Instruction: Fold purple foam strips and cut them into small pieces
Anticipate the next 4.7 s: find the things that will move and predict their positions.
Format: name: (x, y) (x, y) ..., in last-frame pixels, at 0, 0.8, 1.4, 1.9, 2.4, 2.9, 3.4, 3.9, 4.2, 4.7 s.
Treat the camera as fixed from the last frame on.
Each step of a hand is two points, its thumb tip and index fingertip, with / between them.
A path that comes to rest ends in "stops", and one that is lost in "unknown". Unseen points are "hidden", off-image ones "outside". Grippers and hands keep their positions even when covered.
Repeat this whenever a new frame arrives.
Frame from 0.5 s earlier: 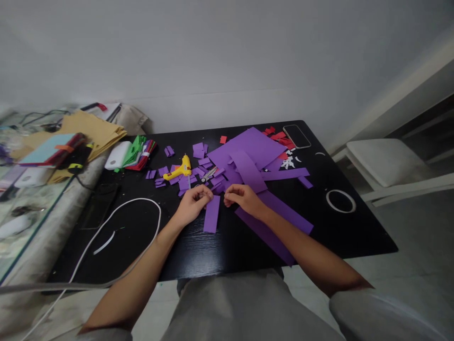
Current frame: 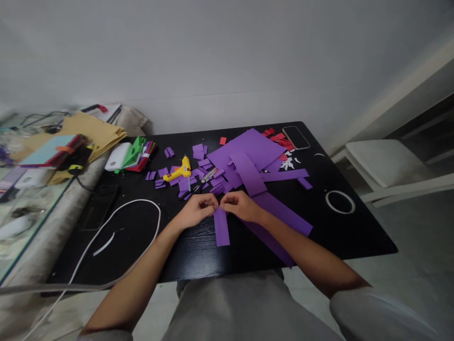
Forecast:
purple foam strip: (221, 225) (221, 215) (220, 215) (219, 202) (219, 201) (219, 196) (219, 200) (215, 188) stops
left hand: (215, 209)/(216, 210) (213, 206)/(220, 196) (217, 205)/(219, 197) (217, 197)/(214, 198) (217, 196)/(214, 194) (217, 199)/(217, 192) (216, 198)/(218, 194) (207, 187)/(204, 186) (210, 188)/(208, 190) (208, 187)/(207, 192)
right hand: (220, 207)/(221, 208) (222, 196)/(222, 199) (221, 197)/(222, 199) (221, 200)/(222, 195) (221, 198)/(227, 192) (221, 198)/(220, 191) (221, 199)/(220, 191) (223, 193)/(224, 188) (222, 195)/(224, 189) (226, 188)/(227, 187)

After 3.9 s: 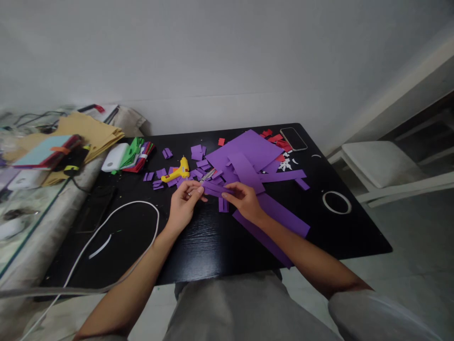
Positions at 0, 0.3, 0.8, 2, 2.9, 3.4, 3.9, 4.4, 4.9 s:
left hand: (205, 188)/(202, 187) (208, 189)/(206, 191) (207, 188)/(205, 193) (207, 188)/(204, 193) (195, 183)/(200, 187) (206, 188)/(204, 191) (206, 189)/(204, 191) (206, 189)/(204, 191) (202, 189)/(202, 191)
right hand: (222, 194)/(223, 189) (221, 196)/(222, 190) (224, 189)/(225, 188) (225, 189)/(224, 187) (226, 187)/(226, 186) (227, 186)/(228, 185) (230, 184)/(230, 183) (230, 184)/(230, 183) (228, 186)/(229, 187)

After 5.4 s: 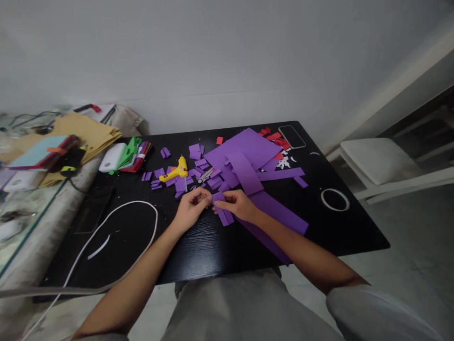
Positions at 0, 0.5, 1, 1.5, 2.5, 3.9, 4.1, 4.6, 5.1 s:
right hand: (214, 204)/(213, 204) (214, 207)/(219, 211) (216, 205)/(227, 210) (216, 203)/(224, 208) (216, 202)/(217, 201) (222, 199)/(224, 199) (220, 201)/(221, 196) (218, 203)/(214, 194) (220, 202)/(216, 194)

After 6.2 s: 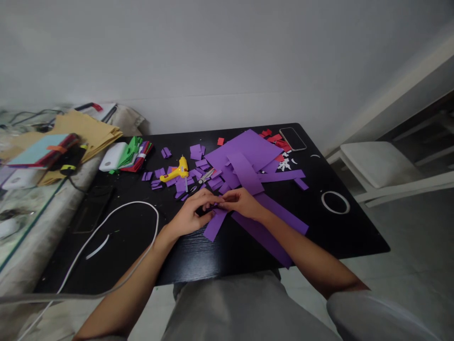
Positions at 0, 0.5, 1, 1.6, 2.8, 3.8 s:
purple foam strip: (215, 222) (213, 217) (213, 213) (211, 211) (215, 220) (214, 220)
left hand: (212, 212)/(223, 203) (212, 211)/(216, 204) (217, 211)/(219, 205) (213, 207)/(218, 202) (214, 205)/(208, 208) (217, 206)/(213, 208)
right hand: (218, 206)/(217, 203) (218, 207)/(215, 202) (221, 201)/(216, 195) (220, 199)/(217, 193) (219, 204)/(215, 202) (216, 209)/(214, 202)

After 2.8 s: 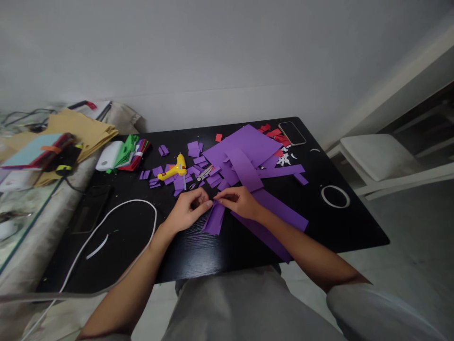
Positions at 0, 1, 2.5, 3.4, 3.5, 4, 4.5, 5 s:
left hand: (213, 202)/(207, 205) (215, 203)/(212, 205) (213, 209)/(214, 205) (212, 205)/(215, 200) stops

